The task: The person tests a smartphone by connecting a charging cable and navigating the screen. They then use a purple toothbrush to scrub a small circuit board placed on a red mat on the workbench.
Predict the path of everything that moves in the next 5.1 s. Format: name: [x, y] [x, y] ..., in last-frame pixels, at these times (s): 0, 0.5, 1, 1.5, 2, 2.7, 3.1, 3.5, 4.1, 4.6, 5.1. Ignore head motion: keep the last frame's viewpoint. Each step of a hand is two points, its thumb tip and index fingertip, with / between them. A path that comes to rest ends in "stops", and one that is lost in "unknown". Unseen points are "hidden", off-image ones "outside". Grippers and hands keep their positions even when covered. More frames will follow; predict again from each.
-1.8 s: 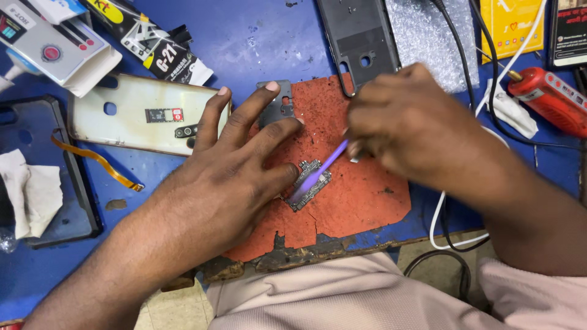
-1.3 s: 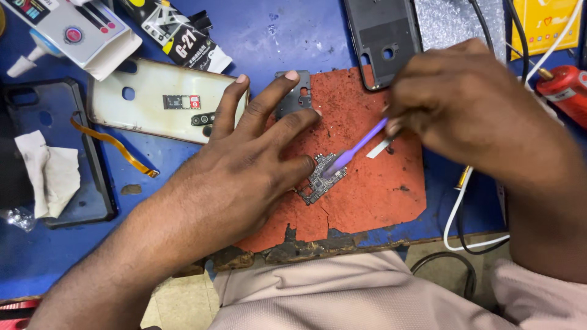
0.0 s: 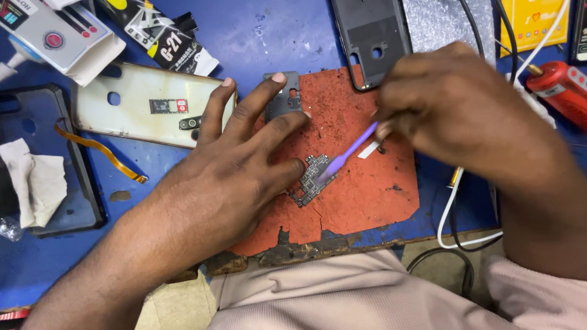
purple toothbrush: [353, 148] [334, 170] [347, 143] [333, 154] [339, 150] [322, 171] [333, 166] [348, 155] [339, 167] [337, 150] [325, 161]
right hand: [377, 142]/[382, 130] [375, 145]/[375, 136] [373, 134]/[379, 128] [380, 139]/[384, 137] [372, 136]/[366, 132] [380, 147]/[371, 143] [377, 145]/[368, 139] [377, 141]/[374, 136] [379, 151]/[373, 142] [379, 140]/[367, 134] [366, 142]/[362, 142]

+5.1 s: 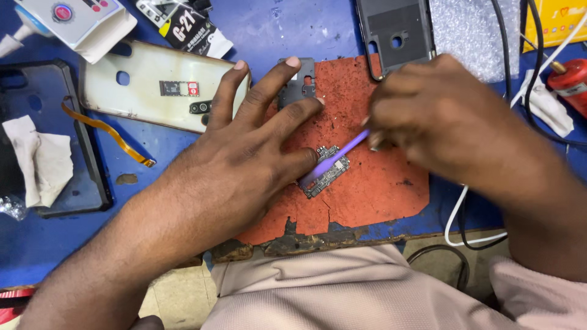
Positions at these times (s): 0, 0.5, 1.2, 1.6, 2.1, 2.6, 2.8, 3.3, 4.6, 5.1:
purple toothbrush: [344, 151] [353, 142] [343, 153] [339, 158] [357, 142] [348, 152] [347, 153] [363, 142] [370, 144] [347, 171]
right hand: [388, 133]/[385, 133] [397, 132]/[393, 129] [403, 142]/[394, 137] [403, 139]/[390, 135] [399, 140]/[389, 130] [406, 145]/[393, 138] [402, 140]/[392, 136] [405, 141]/[393, 132] [416, 143]/[403, 134] [405, 147]/[381, 139]

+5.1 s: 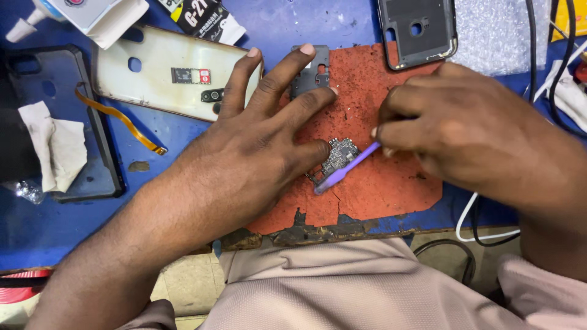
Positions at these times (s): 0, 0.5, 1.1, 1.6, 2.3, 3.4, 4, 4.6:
purple toothbrush: [356, 161] [387, 135] [366, 138] [357, 140] [346, 150] [369, 136] [350, 150] [352, 161]
right hand: [417, 137]/[392, 128] [424, 134]/[411, 124] [422, 135]/[405, 123] [431, 137]/[416, 121] [408, 135]/[392, 124] [409, 132]/[393, 118] [417, 149]/[397, 127] [425, 146]/[401, 131]

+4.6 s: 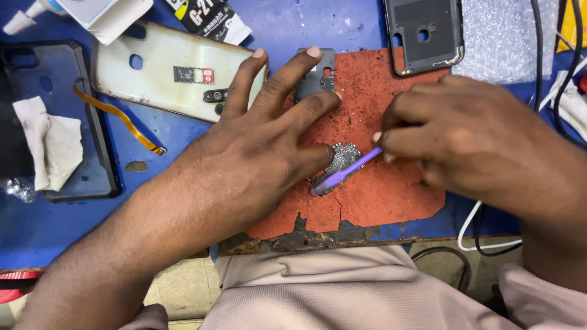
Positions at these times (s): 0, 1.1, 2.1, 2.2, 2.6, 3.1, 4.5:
purple toothbrush: [356, 166] [381, 150] [374, 141] [356, 153] [357, 153] [373, 138] [357, 159]
right hand: [428, 154]/[405, 138] [426, 153]/[411, 137] [421, 147]/[401, 129] [423, 150]/[400, 132] [424, 150]/[400, 129] [426, 140]/[407, 125] [432, 158]/[401, 132]

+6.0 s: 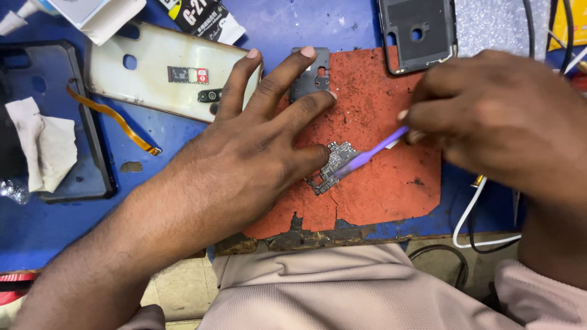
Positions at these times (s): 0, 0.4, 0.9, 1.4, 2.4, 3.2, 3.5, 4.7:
purple toothbrush: [378, 148] [355, 152] [363, 145] [355, 150] [351, 158] [375, 133] [369, 141] [357, 168]
right hand: [417, 151]/[397, 130] [418, 151]/[395, 128] [420, 146]/[400, 130] [417, 156]/[399, 130] [409, 150]/[387, 136] [419, 129]/[405, 117] [416, 141]/[395, 124] [418, 160]/[395, 147]

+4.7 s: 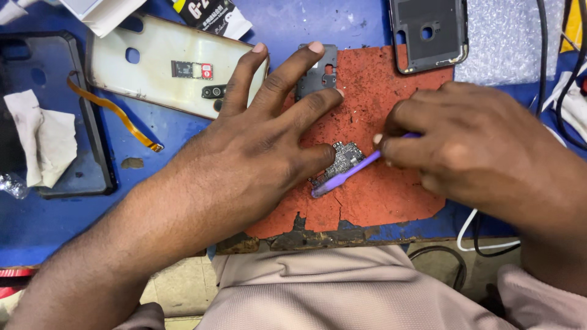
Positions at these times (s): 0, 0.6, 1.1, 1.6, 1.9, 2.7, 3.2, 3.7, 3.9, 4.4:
purple toothbrush: [361, 165] [364, 164] [389, 152] [411, 101] [343, 121] [265, 124] [270, 118] [273, 120] [264, 112] [275, 123]
left hand: [308, 177]/[321, 161] [307, 175]/[320, 161] [307, 175]/[320, 160] [332, 175]/[359, 108] [354, 160]/[395, 94] [294, 143]/[289, 140] [298, 138]/[296, 134] [300, 142]/[304, 135] [302, 139]/[304, 134] [308, 146]/[310, 139]
right hand: [424, 159]/[401, 145] [430, 159]/[404, 141] [437, 153]/[413, 135] [441, 116]/[423, 99] [388, 145]/[370, 128] [415, 83]/[398, 73] [407, 110]/[382, 98] [398, 134]/[373, 117] [397, 132]/[375, 114] [396, 129]/[374, 114]

